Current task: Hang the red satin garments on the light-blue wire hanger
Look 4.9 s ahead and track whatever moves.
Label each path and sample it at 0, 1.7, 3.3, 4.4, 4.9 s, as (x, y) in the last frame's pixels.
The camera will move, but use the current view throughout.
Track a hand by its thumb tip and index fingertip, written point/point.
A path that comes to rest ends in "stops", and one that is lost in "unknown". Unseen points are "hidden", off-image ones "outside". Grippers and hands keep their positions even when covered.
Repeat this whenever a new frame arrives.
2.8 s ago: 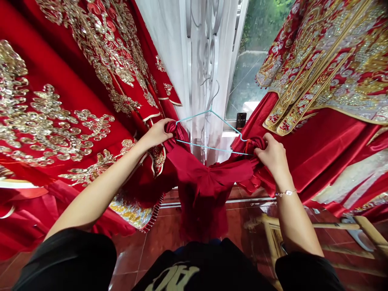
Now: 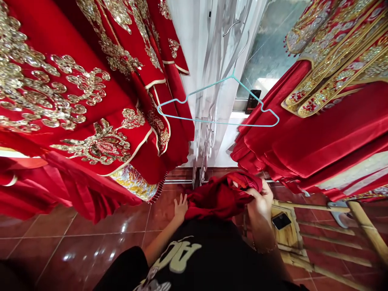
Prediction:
red satin dress: (218, 198) (213, 200) (199, 202) (202, 193) (214, 179)
left hand: (185, 206)/(190, 203) (183, 180)/(183, 177) (211, 206)/(212, 204) (207, 205)/(209, 201) (163, 172)/(143, 154)
right hand: (246, 189)/(252, 188) (252, 191)/(261, 191) (214, 205)/(214, 204) (207, 197)/(204, 199) (265, 141)/(268, 133)

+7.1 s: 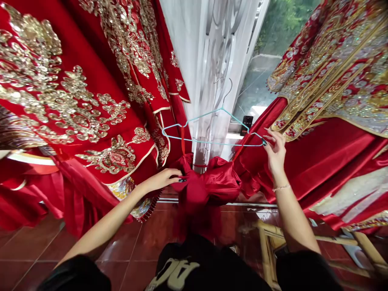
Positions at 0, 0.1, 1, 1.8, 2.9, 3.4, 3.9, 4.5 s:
red satin dress: (201, 192) (201, 193) (204, 192) (203, 183) (205, 184) (200, 179) (202, 178) (206, 180)
left hand: (182, 179)/(180, 182) (178, 180)/(176, 183) (160, 157)/(161, 155) (174, 128)/(170, 127) (177, 173)/(182, 171) unknown

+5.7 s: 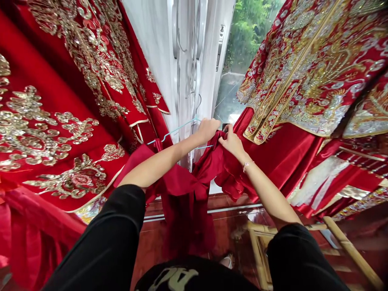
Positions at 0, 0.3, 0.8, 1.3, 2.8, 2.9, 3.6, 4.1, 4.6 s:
red satin dress: (189, 188) (189, 192) (188, 193) (181, 186) (181, 178) (183, 177) (187, 180) (189, 188) (191, 185)
left hand: (215, 127)/(215, 129) (215, 127)/(216, 129) (217, 126)/(223, 121) (149, 140)/(154, 137) (150, 124)/(153, 130) unknown
right hand: (220, 139)/(222, 130) (216, 135)/(220, 123) (217, 131)/(222, 121) (210, 132)/(205, 123) (176, 145)/(168, 146) (178, 145)/(173, 150) (227, 133)/(224, 124) (219, 141)/(221, 140) (216, 134)/(214, 132)

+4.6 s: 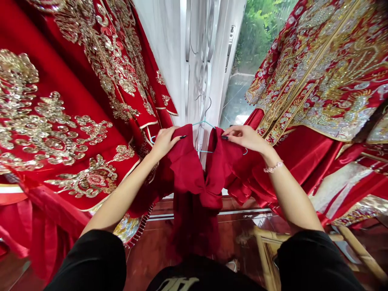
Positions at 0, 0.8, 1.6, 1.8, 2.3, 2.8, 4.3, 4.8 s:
left hand: (181, 135)/(181, 128) (193, 139)/(195, 121) (164, 142)/(173, 127) (172, 143)/(175, 130) (167, 146)/(173, 130) (168, 145)/(173, 130) (167, 141)/(170, 126) (171, 140)/(171, 125)
right hand: (225, 136)/(224, 134) (214, 142)/(217, 123) (233, 149)/(231, 141) (229, 151)/(230, 140) (238, 151)/(234, 143) (236, 153)/(236, 147) (235, 161)/(236, 158) (236, 161)/(236, 157)

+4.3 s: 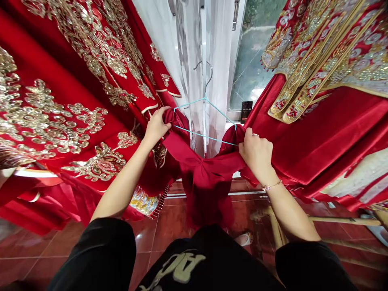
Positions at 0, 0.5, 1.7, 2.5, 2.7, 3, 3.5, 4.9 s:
red satin dress: (206, 178) (206, 177) (205, 176) (205, 196) (210, 204) (210, 193) (211, 194) (214, 212)
left hand: (170, 125)/(172, 108) (175, 124)/(174, 108) (167, 115)/(168, 104) (175, 182)/(177, 173) (188, 199)/(191, 189) (207, 193)/(208, 180) (205, 196)/(211, 183) (212, 202)/(214, 198)
right hand: (246, 142)/(247, 138) (247, 142)/(247, 137) (254, 131)/(255, 128) (242, 173)/(245, 171) (225, 179)/(229, 174) (212, 184)/(214, 170) (213, 183)/(216, 170) (222, 196)/(216, 193)

